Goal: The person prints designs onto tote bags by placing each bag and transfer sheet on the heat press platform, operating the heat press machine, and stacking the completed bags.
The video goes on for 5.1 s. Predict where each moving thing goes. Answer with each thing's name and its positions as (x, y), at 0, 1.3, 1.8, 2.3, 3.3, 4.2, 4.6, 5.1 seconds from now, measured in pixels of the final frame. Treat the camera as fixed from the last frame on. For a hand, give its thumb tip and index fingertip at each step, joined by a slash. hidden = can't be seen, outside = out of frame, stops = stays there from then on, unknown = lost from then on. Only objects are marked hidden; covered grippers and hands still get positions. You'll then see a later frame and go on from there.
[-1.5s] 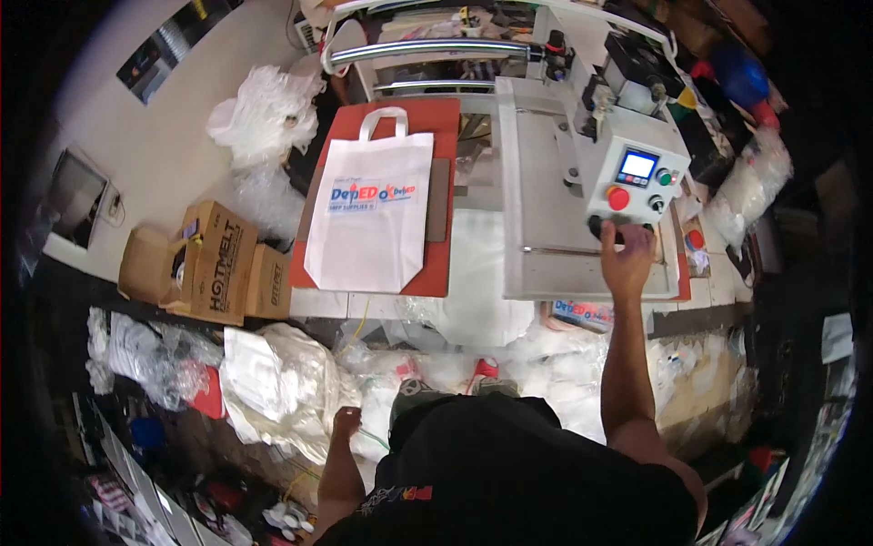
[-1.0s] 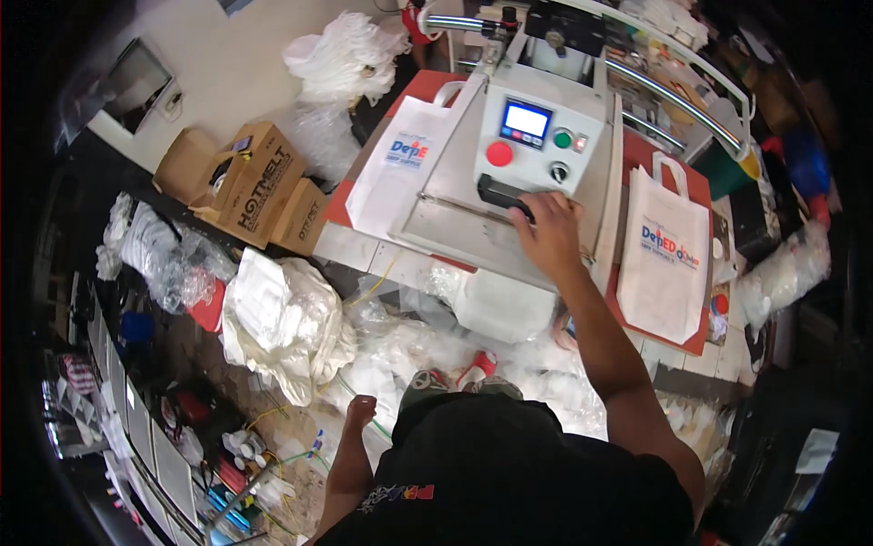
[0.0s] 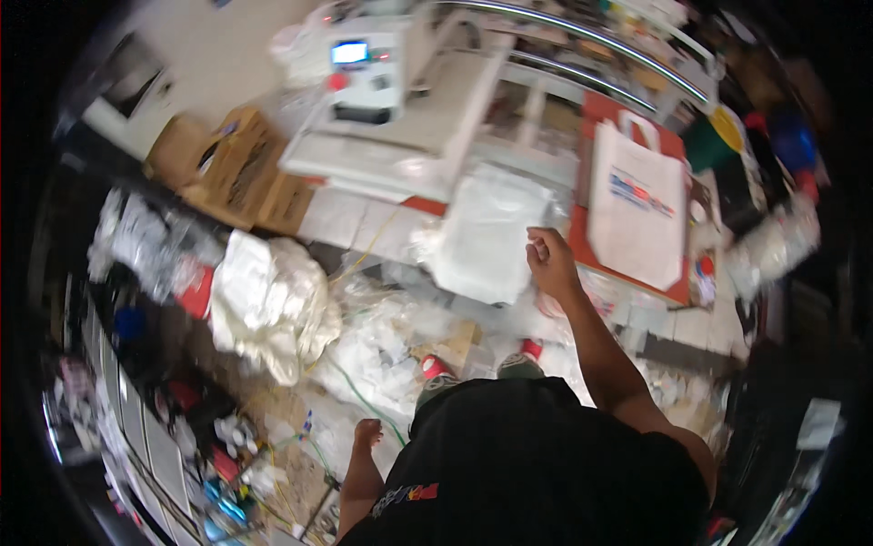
white tote bag: (491, 232) (491, 232) (498, 225) (509, 317) (640, 205) (632, 215) stops
logo transfer sheet: (641, 194) (510, 332) hidden hidden hidden hidden hidden hidden
left hand: (382, 422)/(383, 426) (430, 407)/(427, 408) (403, 454)/(401, 456) (455, 301)/(446, 292) (588, 196)/(587, 180) (621, 214)/(624, 192) (622, 212)/(624, 190) (603, 238)/(607, 214)
right hand: (529, 247)/(532, 230) (514, 316)/(529, 314) (521, 260)/(537, 262) (557, 331)/(560, 323) (669, 234)/(667, 226) (620, 140)/(640, 133) (641, 179)/(654, 166) (645, 227)/(661, 213)

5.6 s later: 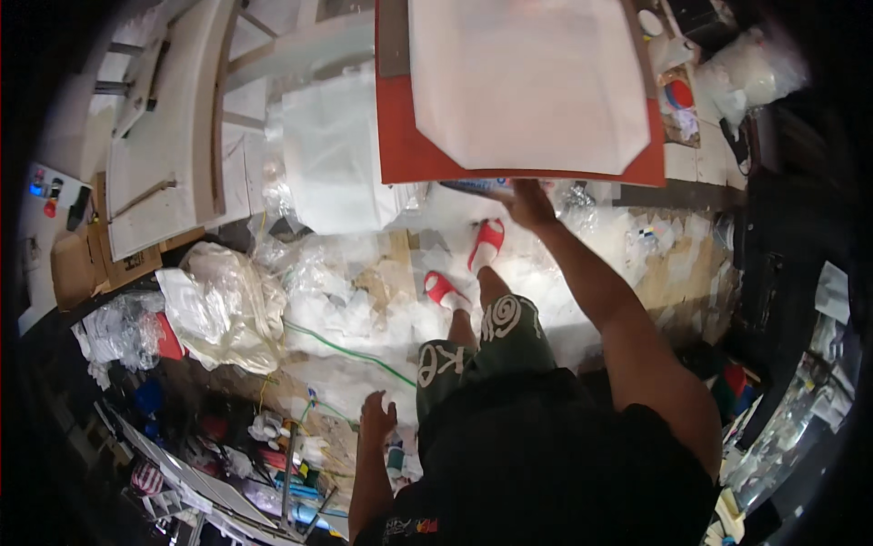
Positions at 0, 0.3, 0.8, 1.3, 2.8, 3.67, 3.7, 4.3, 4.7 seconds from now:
sliding heat press head: (143, 116) (143, 116) (143, 116) (143, 116) (143, 116) (125, 103) (127, 98) outside outside
logo transfer sheet: (477, 186) (480, 212) (486, 276) (583, 122) (519, 3) (519, 3) (519, 3) (519, 3) hidden
left hand: (390, 403)/(381, 392) (405, 418)/(397, 409) (451, 323)/(423, 281) (505, 111)/(498, 81) (421, 40)/(408, 15) (107, 180)/(100, 188) (111, 174)/(103, 182) (211, 251)/(208, 251) (277, 295)/(274, 286)
right hand: (502, 199)/(506, 180) (491, 164)/(495, 150) (518, 264)/(510, 260) (601, 85)/(582, 73) (592, 46)/(602, 20) (637, 255)/(652, 251) (638, 239)/(654, 233) (205, 147)/(193, 97) (369, 58)/(415, 48)

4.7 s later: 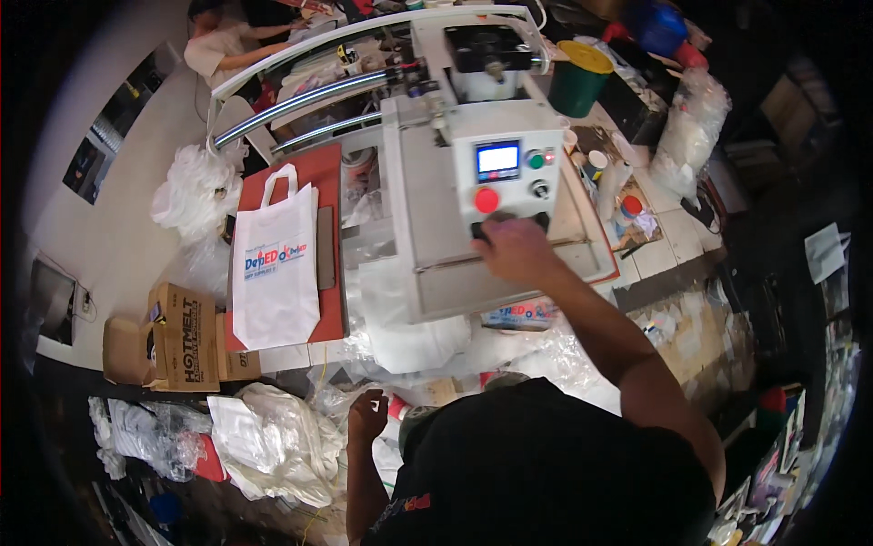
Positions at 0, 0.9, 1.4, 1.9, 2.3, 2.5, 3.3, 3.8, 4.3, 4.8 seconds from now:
sliding heat press head: (494, 177) (519, 175) stops
white tote bag: (406, 334) (406, 334) (406, 334) (406, 334) (396, 306) (400, 306) (400, 308) (397, 329) (264, 363) (264, 278)
logo transfer sheet: (276, 257) (240, 270) (247, 346) (470, 355) hidden hidden hidden hidden hidden hidden
left hand: (383, 398)/(380, 393) (311, 434)/(309, 430) (315, 466)/(316, 467) (320, 462)/(322, 464) (343, 490)/(345, 491) (358, 483)/(358, 483) (370, 464)/(368, 461) (364, 423)/(362, 420) (247, 341)/(227, 316) (242, 275)/(242, 261)
right hand: (477, 245)/(492, 239) (316, 253)/(320, 238) (316, 362)/(315, 359) (476, 368)/(493, 366) (437, 332)/(460, 328) (443, 329)/(463, 326) (443, 323)/(466, 321) (429, 337)/(433, 330) (365, 317)/(368, 301) (311, 246)/(312, 240)

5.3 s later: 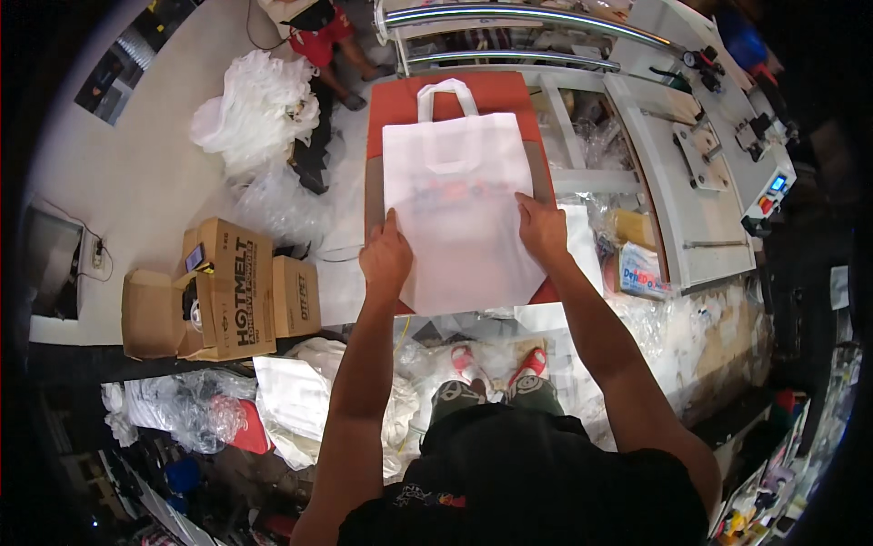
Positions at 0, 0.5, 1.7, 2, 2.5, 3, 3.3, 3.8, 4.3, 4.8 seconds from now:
logo transfer sheet: (641, 272) (641, 272) (641, 272) (630, 259) (634, 265) (615, 308) (606, 318) (464, 195) (460, 198) (576, 236)
left hand: (399, 236)/(391, 212) (455, 234)/(447, 203) (583, 339)/(586, 326) (565, 397)/(561, 389) (550, 402)/(546, 394) (577, 368)/(570, 338) (544, 326)/(547, 317) (402, 193)/(397, 186) (407, 196)/(398, 191) (297, 330)/(292, 327)
right hand: (525, 209)/(524, 197) (464, 156)/(474, 137) (629, 287)/(639, 271) (626, 285)/(631, 262) (642, 261)/(646, 255) (627, 315)/(626, 311) (591, 316)/(585, 304) (514, 217)/(514, 195) (514, 221)/(514, 201) (691, 224)/(706, 213)

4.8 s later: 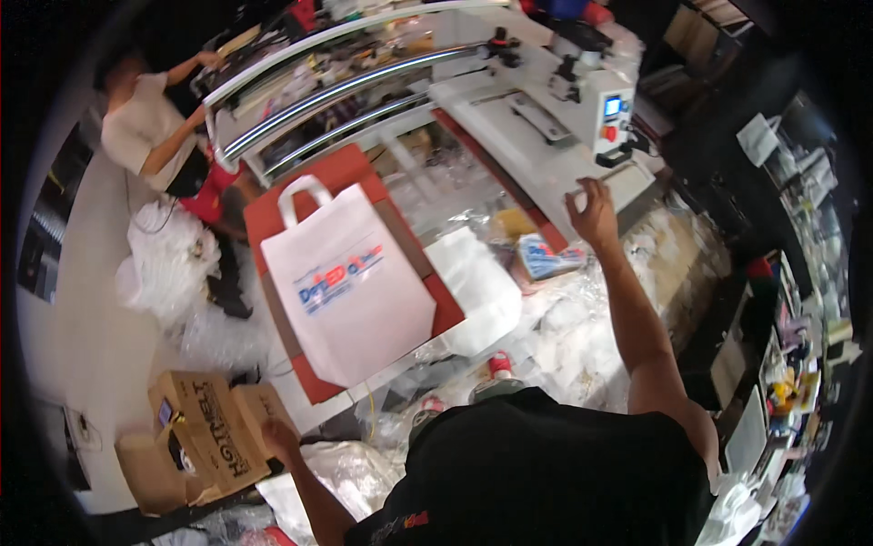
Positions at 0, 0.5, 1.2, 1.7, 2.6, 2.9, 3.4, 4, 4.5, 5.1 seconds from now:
sliding heat press head: (559, 123) (598, 134) (450, 193) (347, 252) (343, 230) stops
white tote bag: (475, 287) (475, 287) (475, 287) (475, 287) (475, 287) (475, 287) (475, 287) (486, 287) (486, 290) (560, 305)
logo transfer sheet: hidden hidden (584, 161) (584, 161) (573, 161) (567, 162) (597, 337) hidden hidden hidden
left hand: (280, 421)/(275, 420) (396, 462)/(397, 471) (469, 462)/(467, 466) (538, 487)/(540, 489) (543, 429)/(542, 432) (565, 438)/(564, 438) (574, 431)/(574, 436) (589, 493)/(586, 497) (566, 468)/(560, 471) (532, 388)/(528, 384)
right hand: (571, 197)/(581, 181) (629, 175)/(632, 171) (483, 249)/(479, 236) (383, 293)/(364, 274) (593, 153)/(592, 140) (589, 145)/(585, 139) (589, 324)/(590, 320) (510, 292)/(524, 282) (508, 294)/(521, 287) (585, 299)/(575, 297)

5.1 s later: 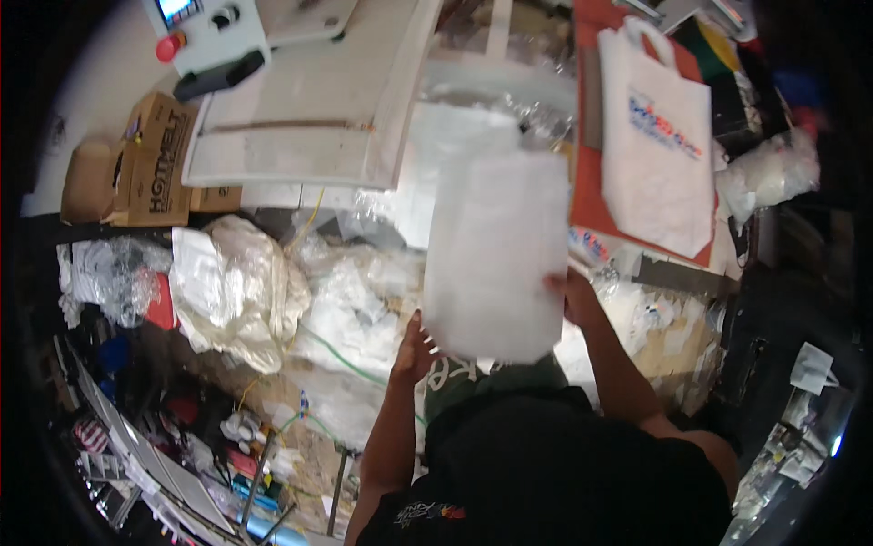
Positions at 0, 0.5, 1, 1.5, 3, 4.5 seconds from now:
white tote bag: (496, 257) (782, 196) (675, 157) (680, 153) (662, 202) (662, 202)
left hand: (416, 319)/(425, 310) (690, 52)/(700, 2) (599, 136)/(602, 115) (600, 152)/(599, 124) (629, 169)/(630, 148) (457, 409)/(446, 399)
right hand: (548, 277)/(541, 266) (800, 174)/(788, 162) (697, 181)/(693, 171) (699, 180)/(699, 170) (646, 372)/(632, 364) (593, 232)/(598, 225)

